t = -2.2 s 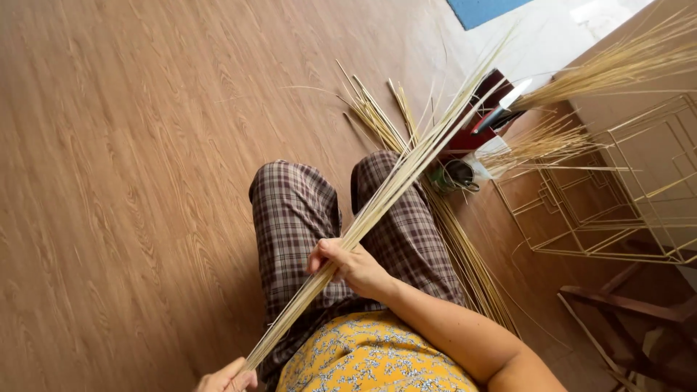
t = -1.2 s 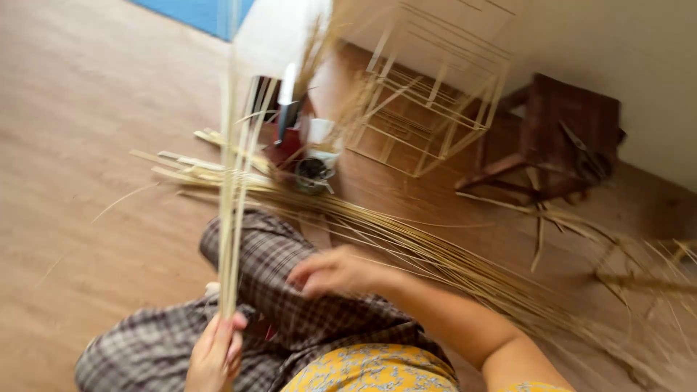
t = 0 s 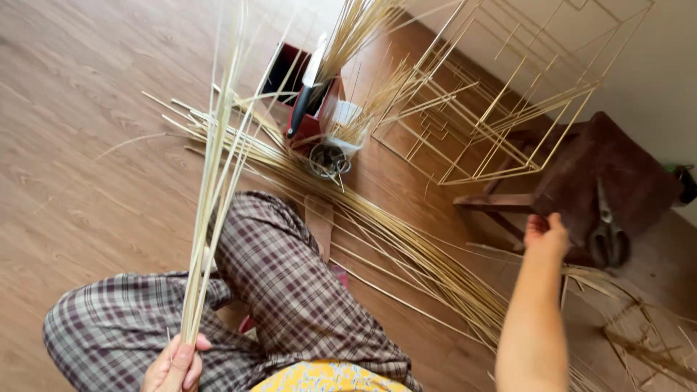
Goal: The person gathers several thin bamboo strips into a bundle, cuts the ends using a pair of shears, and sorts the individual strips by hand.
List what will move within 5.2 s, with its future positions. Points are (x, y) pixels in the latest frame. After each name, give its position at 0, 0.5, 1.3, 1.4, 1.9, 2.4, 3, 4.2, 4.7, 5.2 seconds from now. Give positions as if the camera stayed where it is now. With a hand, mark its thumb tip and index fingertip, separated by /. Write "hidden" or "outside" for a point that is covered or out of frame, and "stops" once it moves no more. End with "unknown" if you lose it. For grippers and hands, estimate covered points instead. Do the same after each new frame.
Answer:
bundle of thin bamboo strips: (204, 240) (210, 250) (216, 286) (212, 289) (179, 310) (201, 323) (224, 314) (232, 309) (239, 316) (261, 317)
black-handled shears: (607, 226) (607, 226) (549, 255) (496, 273) outside outside outside (268, 379) (266, 385) outside
dark red wooden stool: (599, 191) (528, 235) stops
left hand: (189, 348)/(206, 347) (198, 357)/(217, 354) (199, 365)/(224, 366) (198, 368)/(224, 363) (168, 374)/(195, 367) (194, 382)/(211, 370) (213, 379)/(230, 363) (228, 371)/(241, 361) (234, 372)/(244, 373) (254, 373)/(263, 374)
right hand: (557, 212)/(556, 213) (478, 255)/(471, 257) (540, 276)/(548, 261) (483, 299)/(499, 260) outside/(261, 359) outside/(247, 369) outside/(272, 373) (281, 387)/(291, 363) (275, 389)/(293, 365) outside/(297, 377)

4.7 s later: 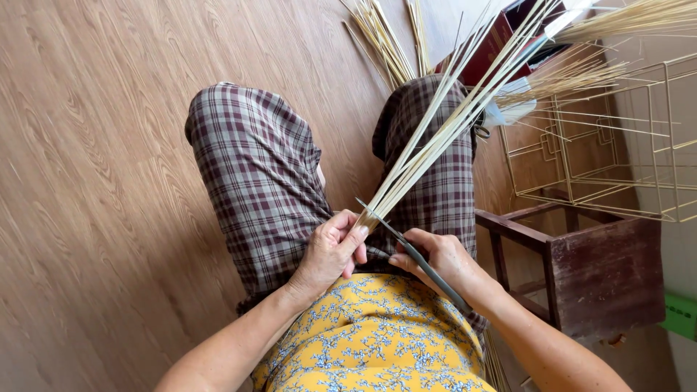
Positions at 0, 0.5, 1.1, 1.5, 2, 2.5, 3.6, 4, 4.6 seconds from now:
bundle of thin bamboo strips: (396, 185) (409, 199) (414, 196) (417, 197) (418, 199) (412, 200) (416, 202) (416, 198) (402, 210)
black-handled shears: (412, 250) (419, 262) (428, 260) stops
left hand: (364, 226)/(367, 233) (376, 237)/(379, 244) (386, 235)/(388, 240) (386, 234)/(389, 242) (390, 234)/(391, 242) (383, 233)/(389, 237) (386, 230)/(390, 250) (379, 226)/(383, 247) (380, 227)/(386, 244)
right hand: (392, 260)/(404, 253) (398, 271)/(407, 263) (409, 263)/(416, 260) (404, 261)/(417, 258) (404, 262)/(419, 260) (400, 267)/(413, 253) (397, 258)/(409, 252) (396, 260)/(409, 256) (398, 266)/(409, 255)

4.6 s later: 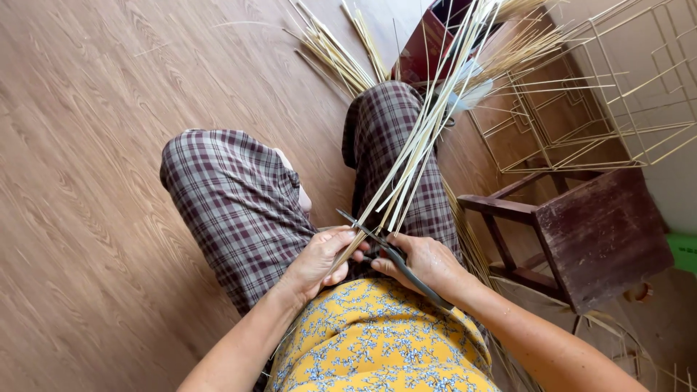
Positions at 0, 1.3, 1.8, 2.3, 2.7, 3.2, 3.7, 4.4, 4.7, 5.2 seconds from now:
bundle of thin bamboo strips: (370, 212) (335, 252) (303, 284) (282, 293) (279, 294) (64, 234) (149, 142) (218, 68) (245, 9) (237, 89)
bunch of cut bamboo lengths: hidden (438, 110) (438, 110) (438, 110) (419, 106) (503, 72) outside outside (264, 12) hidden
black-handled shears: (392, 256) (403, 261) (616, 245) (598, 267) (598, 267) (598, 267) (598, 267) (598, 267) (598, 267) (552, 283)
left hand: (351, 233)/(361, 249) (348, 236)/(361, 247) (330, 238)/(342, 249) (301, 231)/(314, 246) (299, 228)/(309, 243) outside/(34, 150) unknown
right hand: (374, 268)/(386, 255) (384, 278)/(396, 259) (583, 247)/(604, 244) (552, 177)/(573, 177) (395, 92)/(409, 82) (487, 51)/(478, 43) (364, 76)/(354, 101) (343, 110)/(329, 107) (311, 146)/(301, 136) (568, 221)/(586, 219)

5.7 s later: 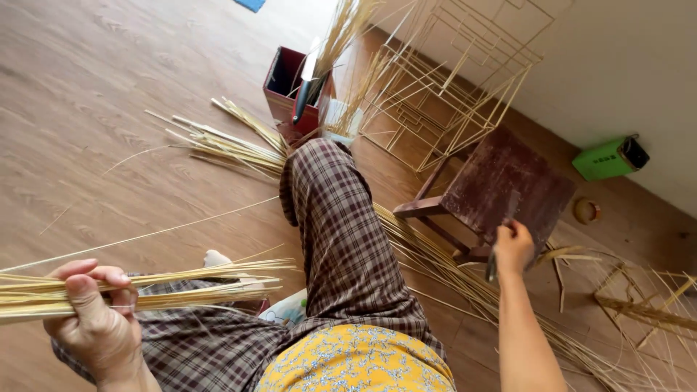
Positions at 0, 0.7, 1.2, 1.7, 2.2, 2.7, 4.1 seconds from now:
bundle of thin bamboo strips: (76, 296) outside outside outside outside outside outside
black-handled shears: (497, 253) (497, 219) (436, 218) (358, 217) (253, 216) hidden (203, 265)
dark red wooden stool: (503, 194) (524, 188) (447, 135) (321, 48) (181, 265) (229, 241) (181, 288)
left hand: (82, 280)/(99, 276) outside/(17, 334) outside outside outside outside outside
right hand: (504, 227)/(507, 219) (545, 211)/(529, 205) unknown

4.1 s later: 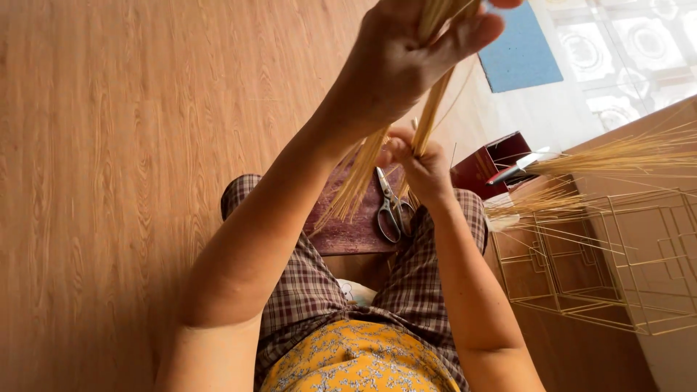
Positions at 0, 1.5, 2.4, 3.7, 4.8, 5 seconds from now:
bundle of thin bamboo strips: (419, 54) (455, 76) (447, 91) (317, 255) (311, 264) (312, 261)
left hand: (491, 31)/(496, 13) (523, 81)/(526, 57) (494, 111)/(506, 105) (301, 285)/(302, 305) (309, 279)/(313, 293) (309, 279)/(312, 293)
right hand: (396, 146)/(382, 137) (358, 168)/(356, 167) (350, 182)/(349, 182) (330, 211)/(319, 217) (358, 260)/(357, 268) (383, 225)/(373, 226)

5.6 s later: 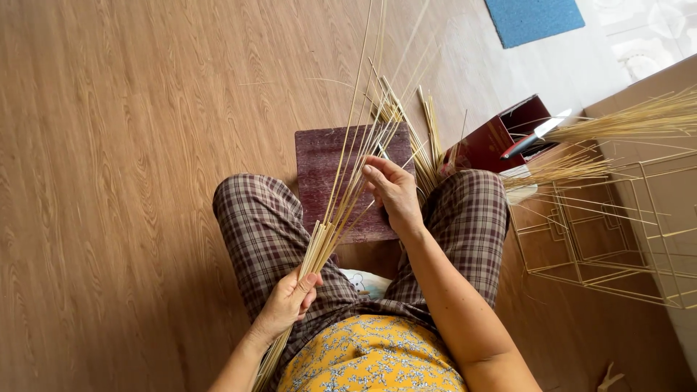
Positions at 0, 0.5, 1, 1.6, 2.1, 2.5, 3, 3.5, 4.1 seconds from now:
bundle of thin bamboo strips: (316, 253) (315, 253) (311, 252) (311, 252) (313, 249) (315, 249) (315, 248) (311, 247) (301, 249)
left hand: (313, 274)/(320, 286) (311, 272)/(320, 283) (311, 269)/(319, 279) (307, 266)/(320, 276) (312, 269)/(321, 272) (312, 270)/(321, 272) (312, 270)/(323, 271) (302, 266)/(319, 270) (292, 264)/(309, 273)
right hand: (368, 170)/(366, 157) (369, 172)/(368, 174) (380, 193)/(371, 196) (363, 201)/(352, 201) (346, 208)/(338, 207) (350, 202)/(341, 195) (349, 196)/(345, 198) (361, 204)/(353, 207) (343, 208)/(334, 213)

